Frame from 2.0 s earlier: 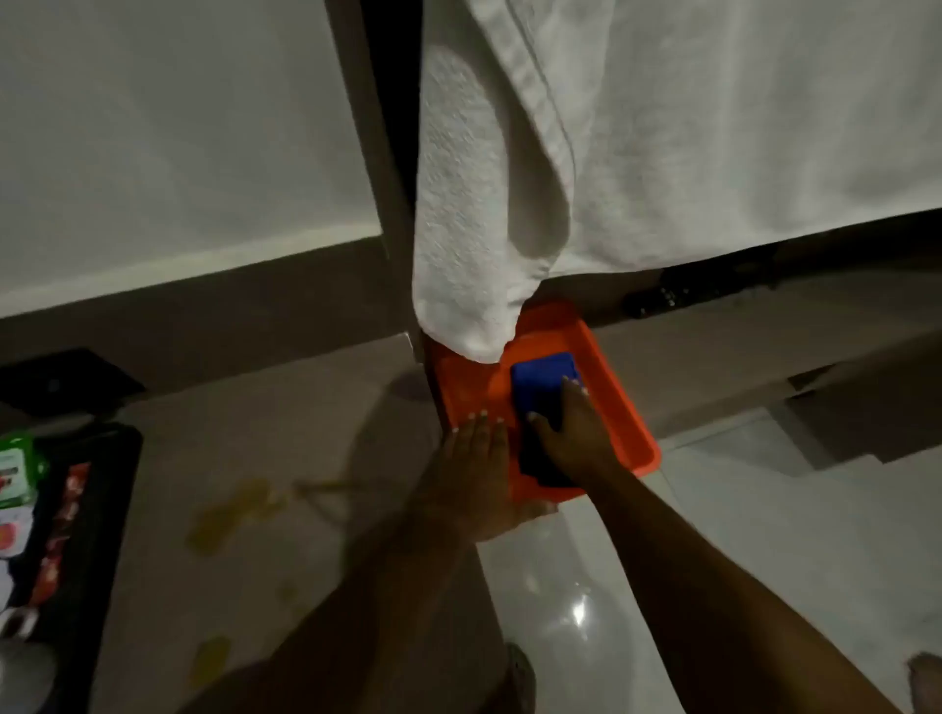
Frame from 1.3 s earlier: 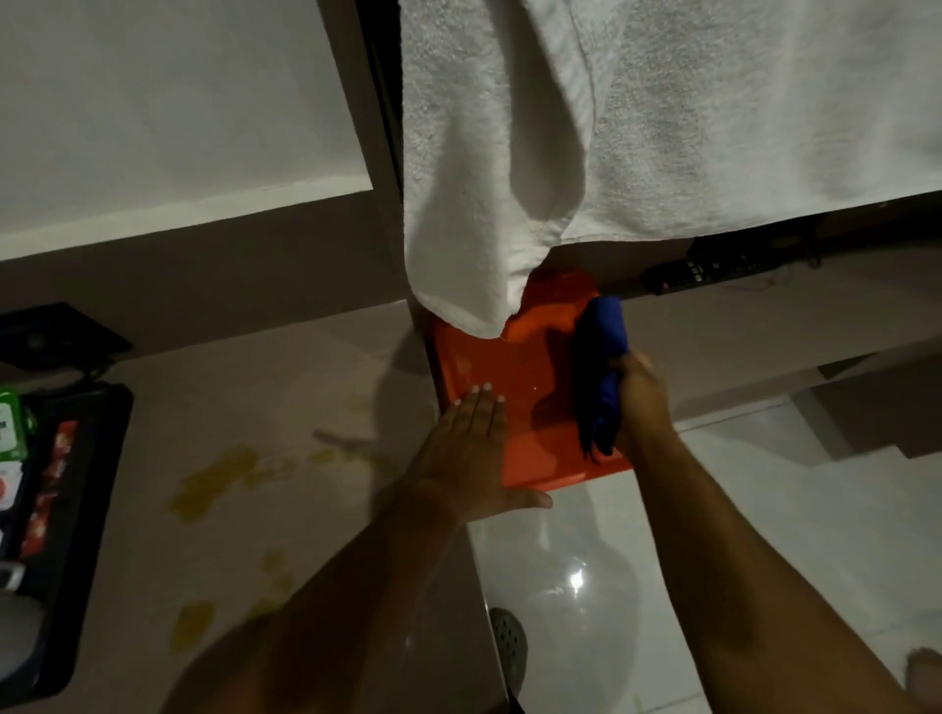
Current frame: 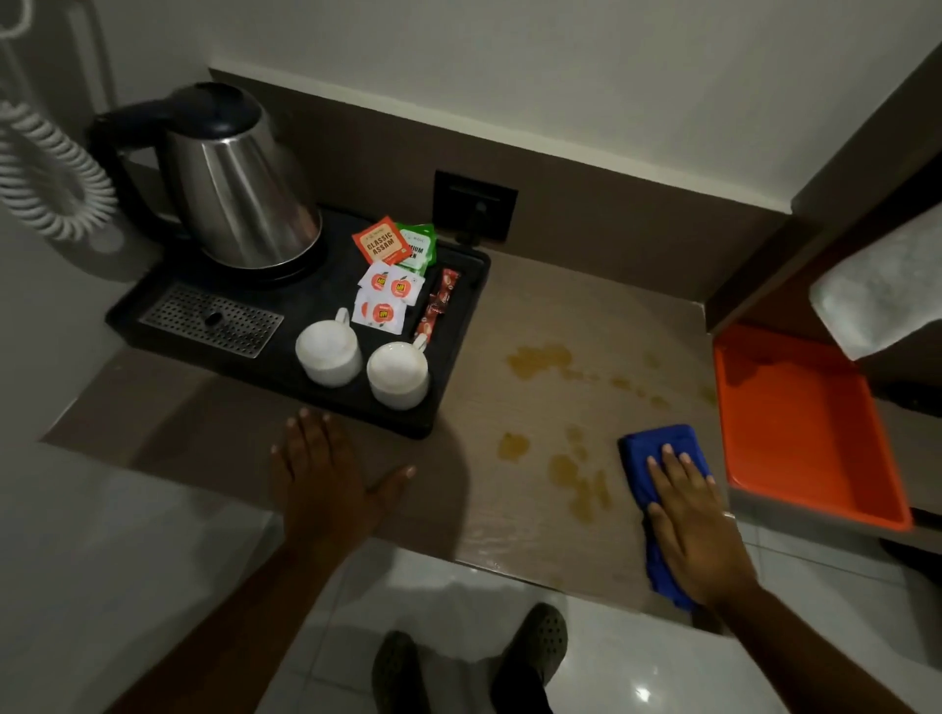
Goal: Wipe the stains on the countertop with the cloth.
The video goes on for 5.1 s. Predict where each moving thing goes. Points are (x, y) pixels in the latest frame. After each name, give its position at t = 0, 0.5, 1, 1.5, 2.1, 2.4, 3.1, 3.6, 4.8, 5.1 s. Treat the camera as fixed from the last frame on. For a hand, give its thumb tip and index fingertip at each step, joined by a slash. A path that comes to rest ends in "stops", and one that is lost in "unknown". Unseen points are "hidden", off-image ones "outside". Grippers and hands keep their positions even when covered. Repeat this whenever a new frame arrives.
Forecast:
blue cloth: (667, 508) (670, 516) (639, 517) (631, 510) (636, 501) (531, 473) (516, 488) (689, 486) (633, 338) (612, 355)
left hand: (410, 462)/(329, 426) (398, 450)/(311, 415) (399, 446)/(314, 414) (398, 446)/(312, 411) (401, 447)/(316, 411) (397, 448)/(311, 414) (398, 447)/(311, 413) (398, 451)/(312, 416) (402, 439)/(311, 405) (402, 441)/(311, 410)
right hand: (657, 503)/(660, 460) (653, 501)/(664, 459) (613, 503)/(629, 457) (605, 505)/(629, 457) (611, 506)/(622, 452) (494, 478)/(516, 425) (478, 496)/(499, 437) (666, 483)/(688, 450) (603, 333)/(625, 307) (606, 362)/(600, 325)

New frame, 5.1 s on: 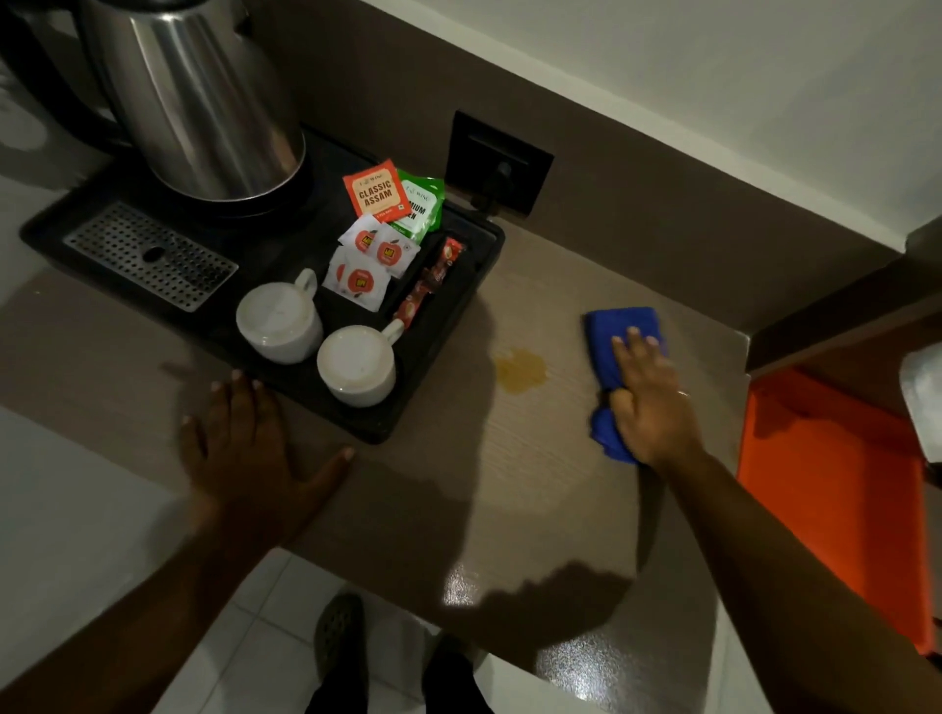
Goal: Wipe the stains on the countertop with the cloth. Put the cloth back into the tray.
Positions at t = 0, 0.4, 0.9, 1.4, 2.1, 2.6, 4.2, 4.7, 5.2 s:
blue cloth: (627, 383) (577, 315) (697, 428) (658, 393) (587, 383) (626, 374) (473, 483) (657, 649) (833, 623)
left hand: (351, 443)/(255, 382) (346, 444)/(254, 385) (348, 446)/(255, 387) (350, 444)/(256, 385) (347, 445)/(254, 384) (349, 443)/(257, 382) (343, 450)/(254, 386) (342, 462)/(259, 395) (604, 654)/(578, 481)
right hand: (617, 391)/(621, 342) (543, 303)/(580, 278) (676, 430)/(704, 401) (628, 384)/(666, 360) (553, 373)/(585, 336) (596, 359)/(625, 334) (434, 480)/(473, 429) (656, 662)/(671, 597) unknown

